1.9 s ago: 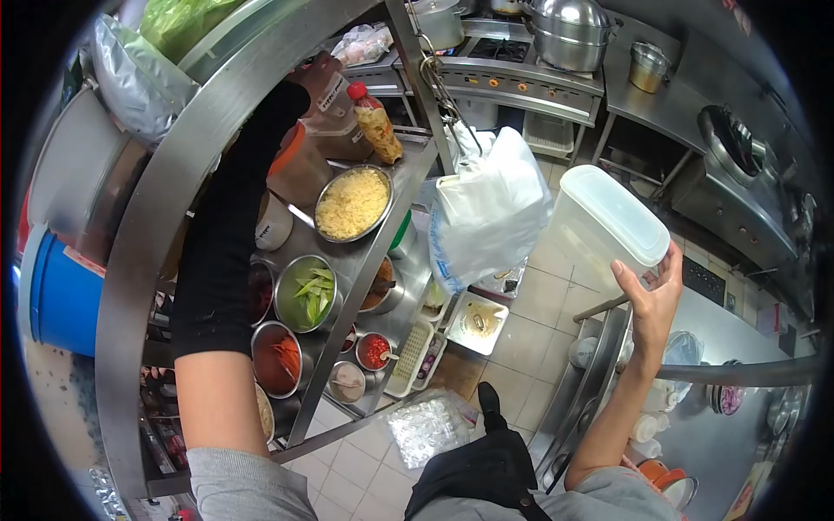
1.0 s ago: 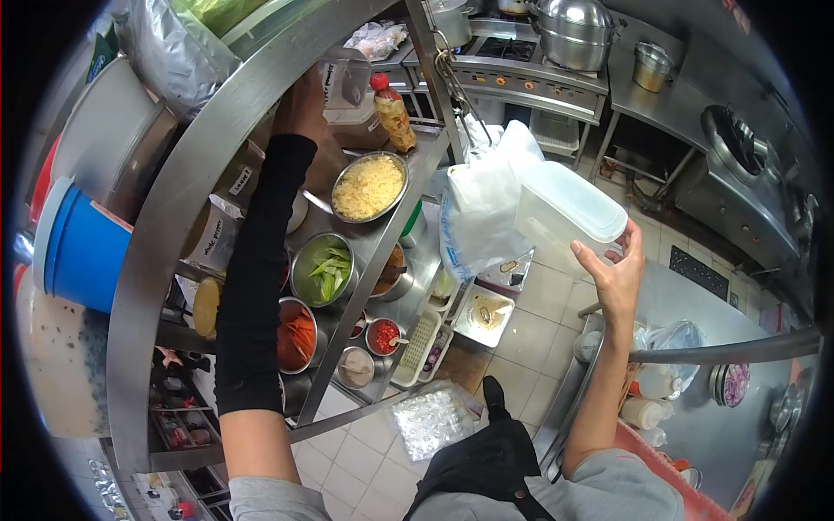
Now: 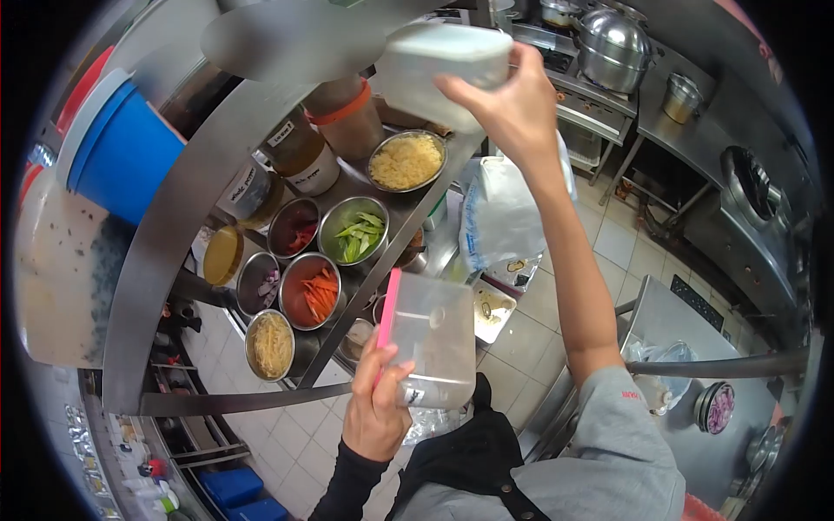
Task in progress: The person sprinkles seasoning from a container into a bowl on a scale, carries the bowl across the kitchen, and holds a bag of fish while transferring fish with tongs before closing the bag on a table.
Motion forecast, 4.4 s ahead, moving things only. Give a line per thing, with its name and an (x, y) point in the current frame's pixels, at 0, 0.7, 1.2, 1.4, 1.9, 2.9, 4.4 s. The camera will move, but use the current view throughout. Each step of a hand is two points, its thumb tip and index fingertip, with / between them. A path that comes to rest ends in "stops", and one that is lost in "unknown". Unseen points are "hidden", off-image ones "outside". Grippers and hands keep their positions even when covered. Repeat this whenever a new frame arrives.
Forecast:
translucent container with white lid: (440, 72) (411, 61) (399, 58) (398, 59) (390, 75) (395, 72) hidden
clear seasoning container: (431, 339) (413, 387) (411, 390) (412, 391) (409, 398) (414, 401) outside
pink plastic lid: (388, 319) (380, 374) (381, 378) (382, 378) (380, 385) (387, 385) outside
plastic bottle with red cap: (438, 99) (438, 99) (438, 99) (438, 99) (438, 99) (372, 117) hidden
left hand: (393, 391)/(404, 364) (391, 419)/(394, 401) (390, 424)/(394, 402) (391, 425)/(394, 401) (389, 430)/(392, 407) (394, 431)/(397, 407) outside
right hand: (449, 84)/(502, 57) (373, 31)/(386, 14) (391, 42)/(399, 24) (397, 51)/(403, 31) (386, 69)/(416, 23) (360, 140)/(374, 124) outside

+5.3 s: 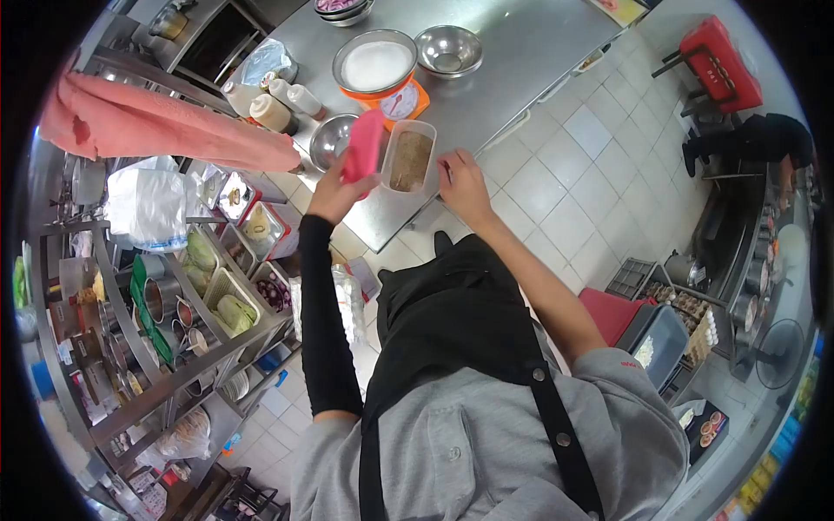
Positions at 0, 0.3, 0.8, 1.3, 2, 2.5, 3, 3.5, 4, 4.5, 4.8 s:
clear seasoning container: (409, 160) (409, 160) (409, 160) (409, 160) (409, 160) (413, 151) (418, 151) (414, 156) (396, 175) (244, 299) (204, 314)
pink plastic lid: (364, 146) (343, 191) (330, 239) (337, 225) (398, 155) (409, 148) (418, 145) (415, 151) (389, 174) (227, 305) (188, 320)
small seasoning spoon: hidden hidden (404, 145) (370, 65) hidden hidden hidden hidden hidden hidden hidden
left hand: (375, 177)/(347, 147) (363, 220)/(335, 188) (354, 262)/(322, 234) (363, 248)/(324, 220) (417, 185)/(383, 144) (422, 180)/(399, 138) (432, 167)/(415, 115) (427, 177)/(421, 125) (400, 211)/(379, 167) (255, 327)/(211, 300) (207, 349)/(165, 324)
right hand: (443, 172)/(443, 160) (403, 146)/(404, 144) (410, 129)/(409, 128) (361, 46)/(368, 42) (386, 37)/(384, 19) (444, 106)/(453, 101) (570, 129)/(573, 136) (561, 201)/(574, 193) (496, 203)/(502, 192) (265, 246)/(273, 208) (176, 295)/(182, 260)

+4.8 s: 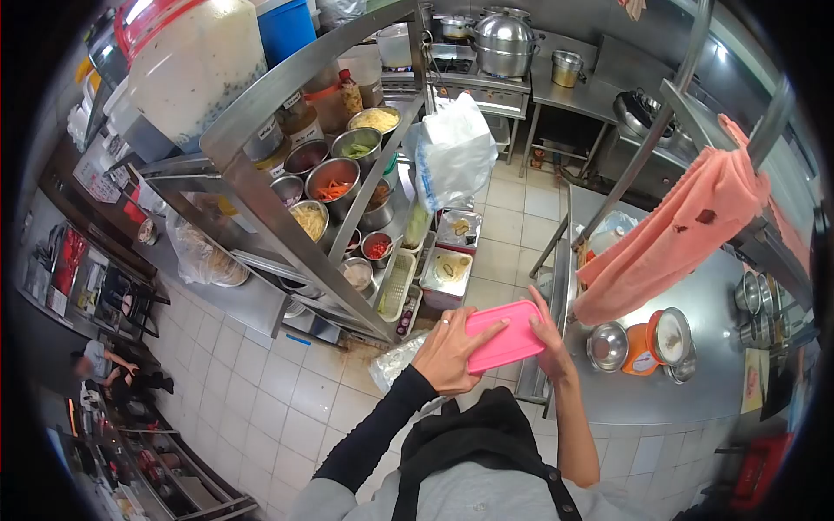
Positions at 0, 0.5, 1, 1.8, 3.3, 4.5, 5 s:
translucent container with white lid: (361, 66) (361, 66) (361, 66) (369, 60) (398, 170) (454, 82) (406, 74)
clear seasoning container: (502, 341) (471, 140) (488, 123) (495, 134) (363, 68) hidden (355, 67)
pink plastic lid: (503, 335) (475, 126) (493, 110) (499, 117) (364, 54) hidden (350, 52)
left hand: (483, 368)/(509, 319) (470, 183)/(431, 131) (432, 68)/(417, 42) (374, 58)/(378, 54) (395, 212)/(413, 164) (442, 105)/(465, 77) (448, 166)/(463, 129)
right hand: (534, 318)/(533, 291) (511, 130)/(508, 128) (520, 117)/(518, 120) (524, 124)/(516, 128) (357, 49)/(366, 56) (460, 128)/(471, 89) (402, 89)/(421, 70)

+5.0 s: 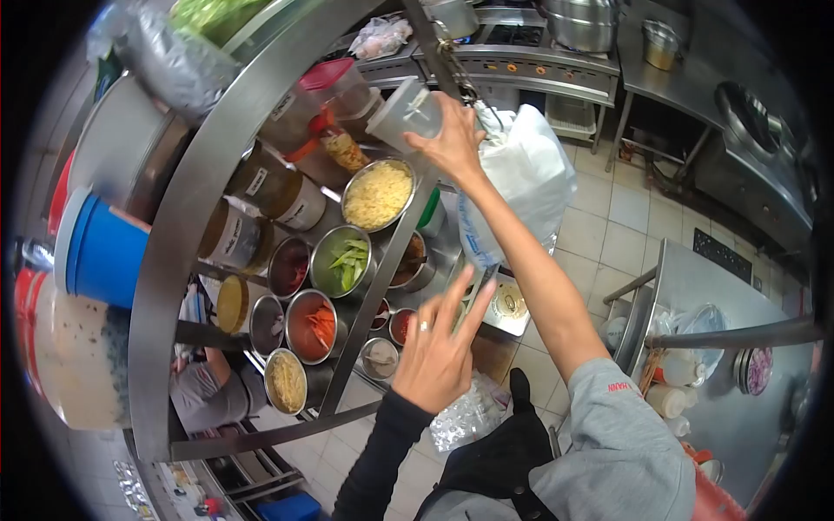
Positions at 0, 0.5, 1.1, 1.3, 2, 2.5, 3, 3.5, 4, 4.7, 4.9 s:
translucent container with white lid: (407, 117) (397, 125) (396, 141) (396, 141) (396, 141) (396, 141) (396, 141) hidden hidden hidden hidden
steel bowl of white seasoning: hidden hidden (693, 490) (693, 490) (693, 490) (693, 490) (693, 490) (693, 490) (693, 490) (695, 466) (702, 475)
steel measuring scoop: hidden hidden hidden hidden hidden hidden (442, 331) outside outside outside outside
left hand: (457, 343)/(488, 284) (434, 463)/(434, 442) (420, 498)/(419, 492) (422, 502)/(419, 503) (431, 492)/(428, 482) (453, 503)/(453, 495) (429, 481)/(432, 476) (417, 477)/(425, 469) (527, 494)/(532, 489) (673, 461)/(674, 457) (681, 470)/(683, 466)
right hand: (408, 139)/(439, 94) (414, 145)/(452, 109) (503, 399)/(509, 388) (523, 457)/(528, 450) (290, 266)/(290, 250) (243, 172)/(240, 163) (475, 373)/(474, 368) outside outside outside outside

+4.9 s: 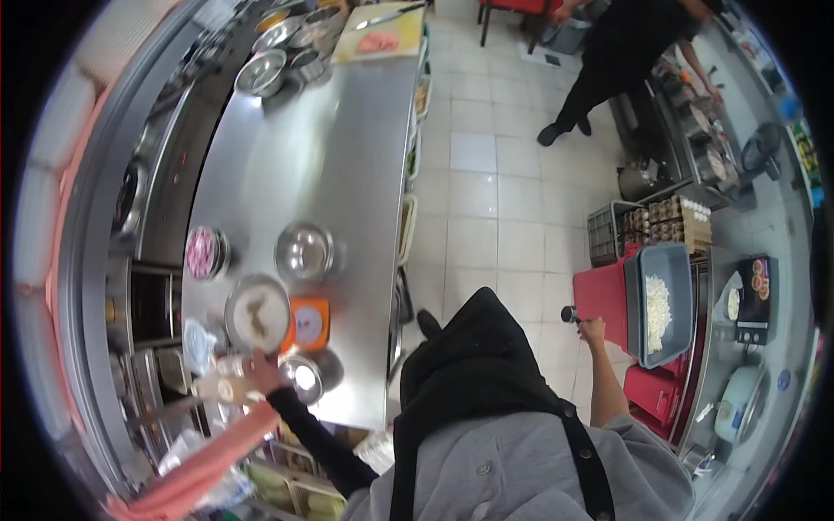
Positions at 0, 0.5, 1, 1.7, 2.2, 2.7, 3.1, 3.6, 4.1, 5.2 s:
steel bowl of white seasoning: (258, 315) (352, 126) (442, 13) outside outside outside outside outside stops
steel measuring scoop: (569, 315) (559, 280) (535, 79) outside outside outside outside outside outside outside
left hand: (263, 351)/(257, 352) (332, 164)/(325, 163) (424, 25)/(420, 24) outside outside outside outside outside outside outside/(307, 2)
right hand: (585, 323)/(582, 325) (569, 291)/(566, 295) (546, 99)/(544, 102) (550, 67)/(549, 68) outside outside outside outside outside outside

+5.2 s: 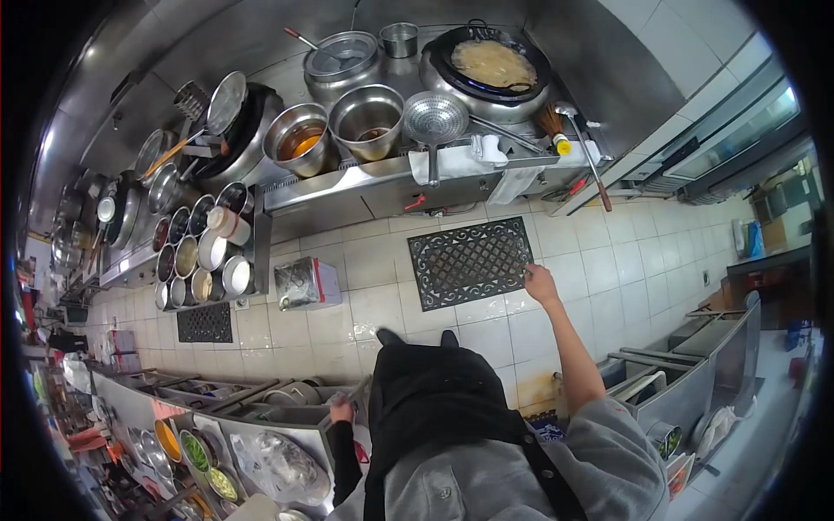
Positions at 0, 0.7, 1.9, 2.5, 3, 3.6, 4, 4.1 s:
left hand: (348, 399)/(347, 396) (259, 169)/(262, 162) (285, 69)/(289, 77) (252, 113)/(254, 114) (236, 190)/(231, 181) (365, 286)/(343, 285) (489, 259)/(463, 255) (511, 244)/(489, 239)
right hand: (528, 275)/(525, 268) (259, 114)/(258, 107) (310, 71)/(307, 72) (313, 69)/(317, 65) (401, 73)/(401, 69) (525, 247)/(524, 246) (520, 183)/(523, 183) (514, 208)/(514, 212)

